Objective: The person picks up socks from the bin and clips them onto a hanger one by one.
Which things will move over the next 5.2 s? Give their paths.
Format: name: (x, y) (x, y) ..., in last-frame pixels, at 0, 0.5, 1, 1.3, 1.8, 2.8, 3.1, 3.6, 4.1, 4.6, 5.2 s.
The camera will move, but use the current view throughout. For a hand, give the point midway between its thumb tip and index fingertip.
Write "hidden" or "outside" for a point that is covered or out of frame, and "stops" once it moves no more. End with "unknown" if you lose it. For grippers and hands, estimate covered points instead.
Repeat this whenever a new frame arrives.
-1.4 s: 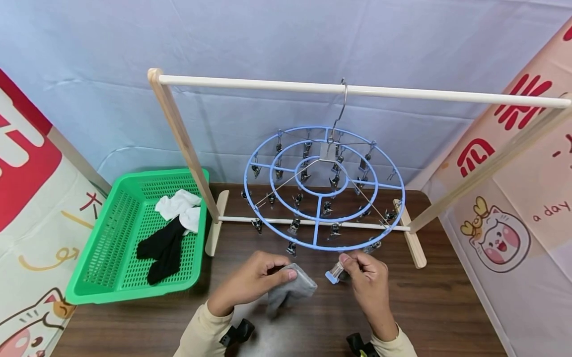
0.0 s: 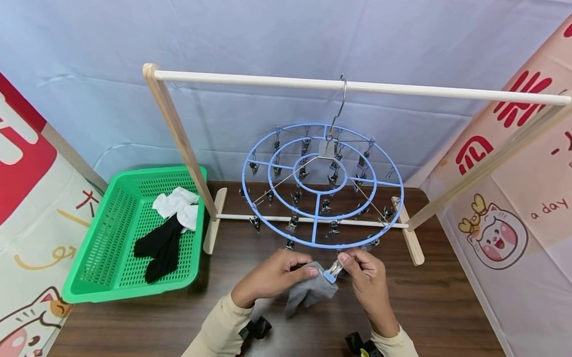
gray sock: (313, 289) (313, 288) (313, 292) (311, 292) (306, 293) (305, 289) (311, 290) (315, 290) (318, 289) (322, 283) (338, 288)
left hand: (315, 274) (324, 276) (323, 275) (323, 274) (322, 274) (323, 277) (324, 279) (329, 279) (316, 280) (283, 263) (244, 228)
right hand: (347, 258) (348, 258) (349, 260) (349, 261) (347, 263) (341, 263) (338, 258) (345, 252) (350, 254) (356, 254) (361, 251)

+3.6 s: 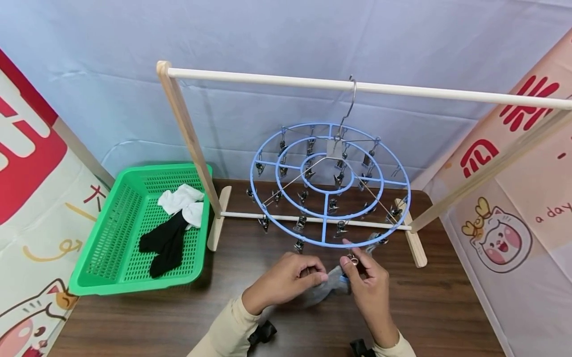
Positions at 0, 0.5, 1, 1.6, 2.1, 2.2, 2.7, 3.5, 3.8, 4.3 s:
gray sock: (330, 285) (332, 284) (336, 278) (352, 283) stops
left hand: (334, 278) (321, 278) (289, 261) (251, 225) (219, 209) (215, 207) (202, 194) (200, 183) (199, 185) (202, 195)
right hand: (350, 252) (355, 253) (361, 254) (366, 251) (367, 251) (368, 251) (372, 251) (384, 248) (385, 247) (389, 246)

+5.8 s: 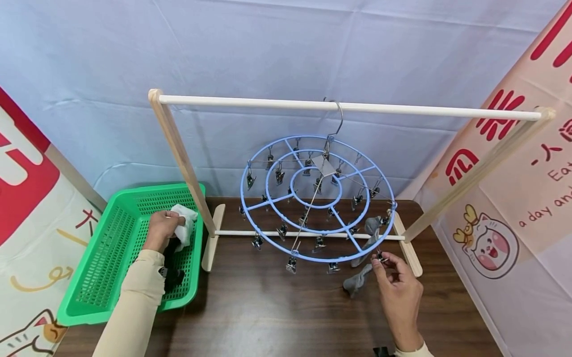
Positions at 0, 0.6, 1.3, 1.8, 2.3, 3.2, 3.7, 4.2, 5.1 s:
white sock: (183, 230) (179, 226) (172, 240) (173, 248) (179, 247) (174, 256) stops
left hand: (189, 220) (173, 218) (168, 237) (188, 233) (197, 226) (193, 241) (188, 239) (184, 233) (188, 232)
right hand: (385, 257) (385, 257) (383, 255) (372, 267) (344, 270) (337, 273) (338, 274) stops

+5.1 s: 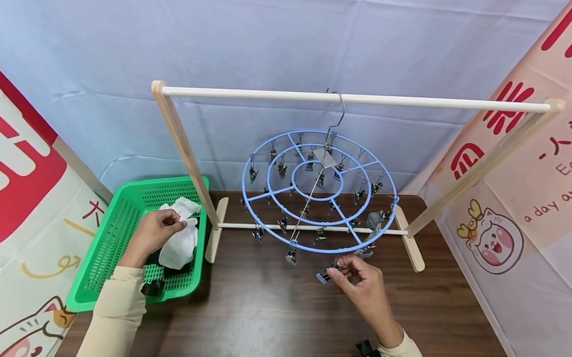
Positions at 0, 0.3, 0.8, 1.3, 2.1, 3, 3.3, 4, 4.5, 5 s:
white sock: (179, 246) (182, 235) (181, 233) (195, 237) (225, 260) (268, 280) (276, 285) (294, 292) (300, 292) (302, 293)
left hand: (191, 224) (187, 218) (185, 221) (196, 223) (233, 241) (284, 261) (295, 266) (314, 272) (318, 271) (321, 271)

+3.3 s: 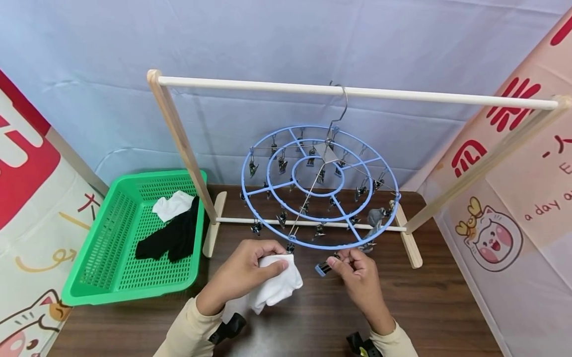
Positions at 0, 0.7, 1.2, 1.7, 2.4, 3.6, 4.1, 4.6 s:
white sock: (276, 282) (294, 289) (299, 289) (302, 289) (302, 289) (301, 288) (302, 289) (302, 292)
left hand: (295, 263) (314, 269) (318, 267) (321, 268) (322, 268) (321, 266) (322, 267) (322, 272)

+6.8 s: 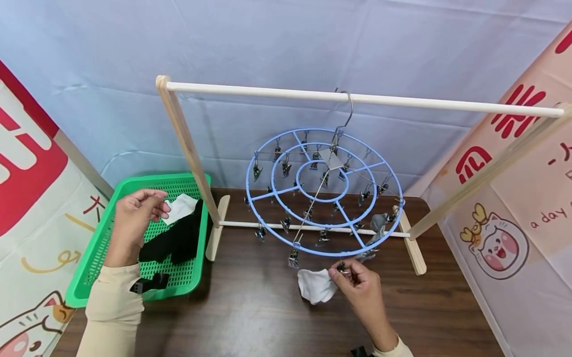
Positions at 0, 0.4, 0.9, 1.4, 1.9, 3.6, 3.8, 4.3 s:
left hand: (173, 195) (162, 189) (160, 190) (161, 193) (163, 200) (168, 214) (166, 212) (169, 207)

